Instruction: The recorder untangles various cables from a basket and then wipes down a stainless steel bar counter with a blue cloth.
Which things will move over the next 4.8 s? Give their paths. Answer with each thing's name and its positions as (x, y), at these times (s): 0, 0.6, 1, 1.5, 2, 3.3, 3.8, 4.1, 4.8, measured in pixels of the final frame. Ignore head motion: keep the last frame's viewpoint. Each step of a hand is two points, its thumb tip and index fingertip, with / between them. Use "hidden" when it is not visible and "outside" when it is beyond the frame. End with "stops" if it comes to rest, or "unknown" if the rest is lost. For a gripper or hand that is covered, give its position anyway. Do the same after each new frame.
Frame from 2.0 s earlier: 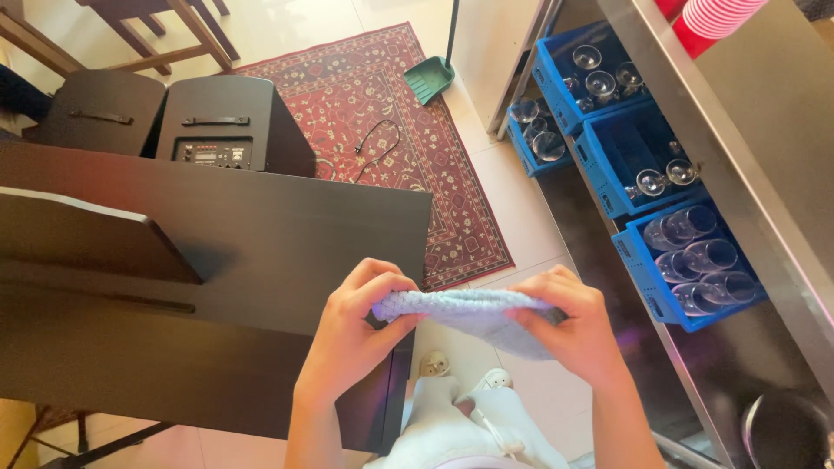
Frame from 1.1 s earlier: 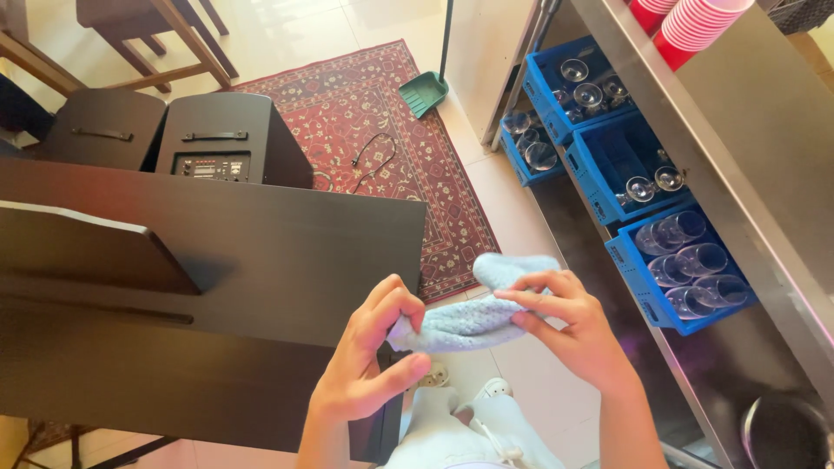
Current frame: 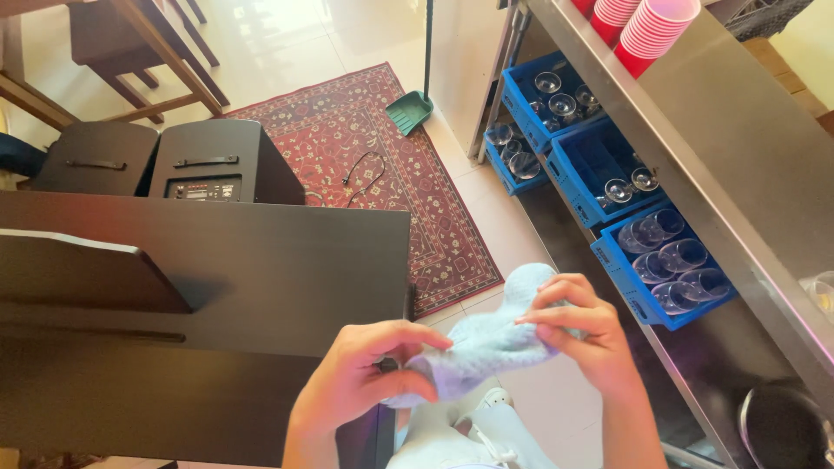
light blue cloth: (482, 341) (501, 363) (498, 349) (525, 330) (514, 331) (535, 319) (657, 440) outside outside
left hand: (436, 397)/(436, 347) (432, 363)/(424, 367) (428, 308)/(452, 282) (461, 323)/(487, 299) (467, 325)/(473, 267) (548, 346)/(529, 321) (680, 430)/(670, 381) outside/(780, 446) outside
right hand: (532, 335)/(522, 323) (546, 374)/(541, 351) (541, 334)/(534, 329) (576, 352)/(562, 341) (573, 356)/(566, 342) (574, 316)/(544, 310) (676, 450)/(667, 401) outside/(783, 457) outside

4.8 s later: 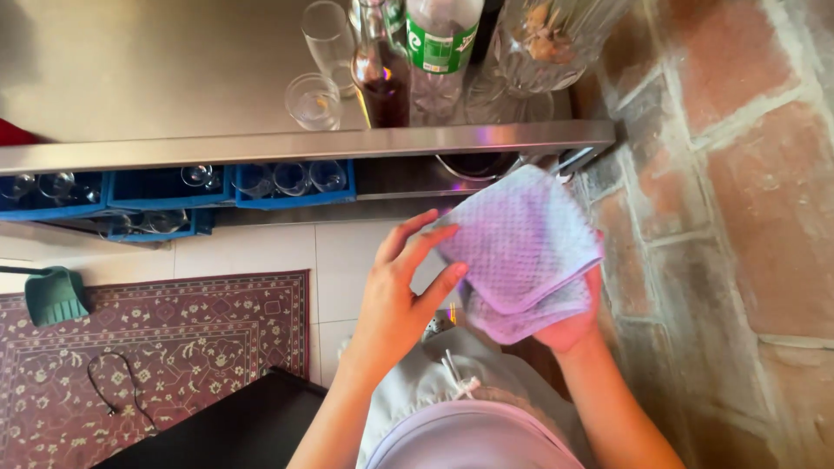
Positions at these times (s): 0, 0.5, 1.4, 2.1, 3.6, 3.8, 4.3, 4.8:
light blue cloth: (525, 254) (565, 157) (383, 170) (266, 153) (258, 151) (343, 153) (320, 161) (320, 151)
left hand: (463, 269)/(452, 230) (440, 224)/(412, 163) (258, 209)/(240, 161) (166, 174)/(167, 143) (217, 154)/(215, 122) (230, 167)/(226, 126) (248, 166)/(246, 125) (251, 175)/(246, 135)
right hand: (593, 237)/(524, 212) (563, 169)/(583, 142) (384, 182)/(395, 148) (282, 176)/(266, 137) (241, 190)/(219, 160) (338, 201)/(319, 152) (319, 203)/(295, 160) (309, 193)/(290, 149)

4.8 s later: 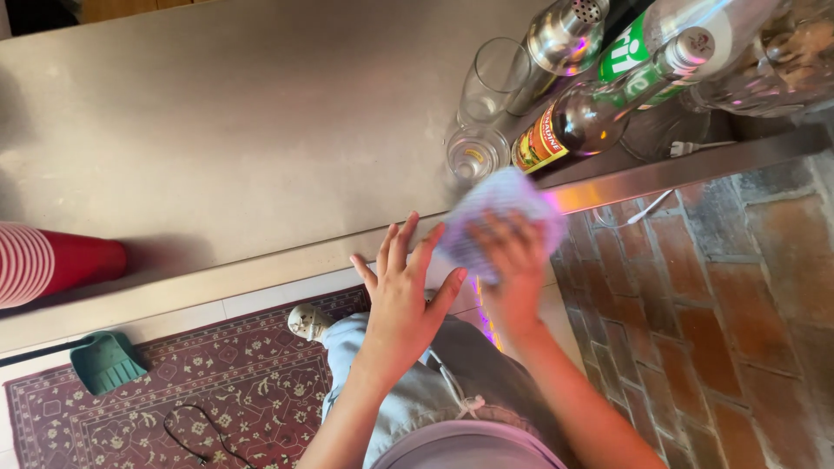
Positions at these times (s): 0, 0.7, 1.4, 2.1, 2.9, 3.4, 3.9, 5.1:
light blue cloth: (502, 221) (402, 231) (336, 240) (368, 242) (389, 151) (345, 180) (274, 207) (294, 155)
left hand: (462, 276)/(439, 228) (387, 280)/(347, 237) (280, 268)/(266, 226) (273, 269)/(266, 221) (288, 173)/(273, 135) (275, 166)/(259, 140) (260, 166)/(245, 142) (141, 215)/(136, 174)
right hand: (489, 267)/(470, 226) (378, 276)/(361, 242) (307, 276)/(293, 232) (336, 273)/(339, 232) (350, 204)/(368, 151) (348, 234)/(319, 213) (280, 250)/(258, 210) (281, 203)/(270, 165)

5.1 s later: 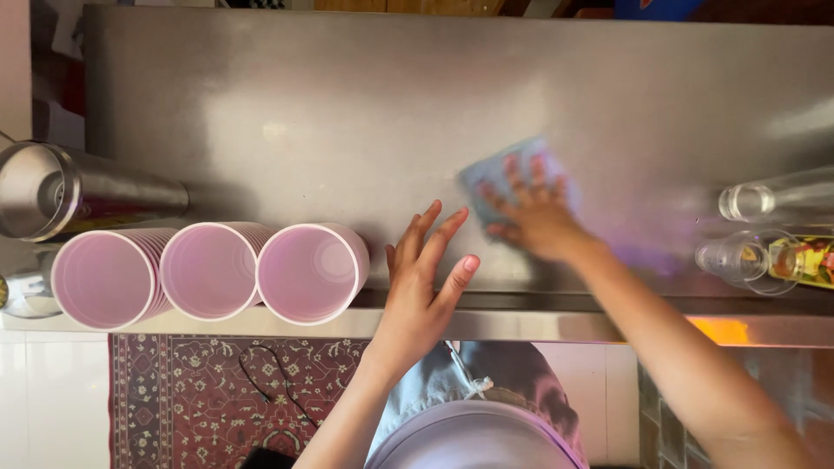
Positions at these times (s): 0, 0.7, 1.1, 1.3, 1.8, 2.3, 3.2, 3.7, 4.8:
light blue cloth: (515, 186) (523, 172) (441, 213) (480, 135) (422, 232) (452, 243) stops
stack of red plastic cups: (313, 271) (313, 271) (313, 271) (313, 271) (313, 271) (323, 260) (535, 216) (654, 232) (709, 211)
left hand: (474, 263)/(462, 214) (500, 259)/(482, 212) (503, 262)/(477, 219) (471, 289)/(448, 247) (432, 355)/(409, 306) (319, 333)/(333, 285) (542, 298)/(468, 172) (689, 268)/(652, 185) (487, 243)/(434, 158)
right hand: (490, 231)/(483, 187) (486, 220)/(487, 162) (446, 255)/(417, 233) (458, 175)/(445, 134) (430, 286)/(396, 270) (368, 302)/(353, 210) (515, 262)/(523, 228) (628, 257)/(651, 228) (466, 258)/(484, 177)

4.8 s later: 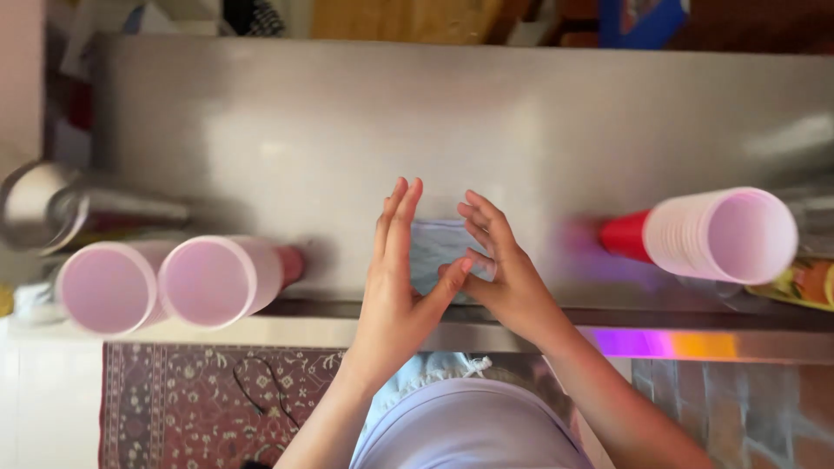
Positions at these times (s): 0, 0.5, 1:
left hand: (466, 264)/(415, 183) (287, 354)/(198, 325) (280, 330)/(188, 314)
right hand: (449, 276)/(467, 198) (311, 313)/(302, 214) (274, 324)/(249, 219)

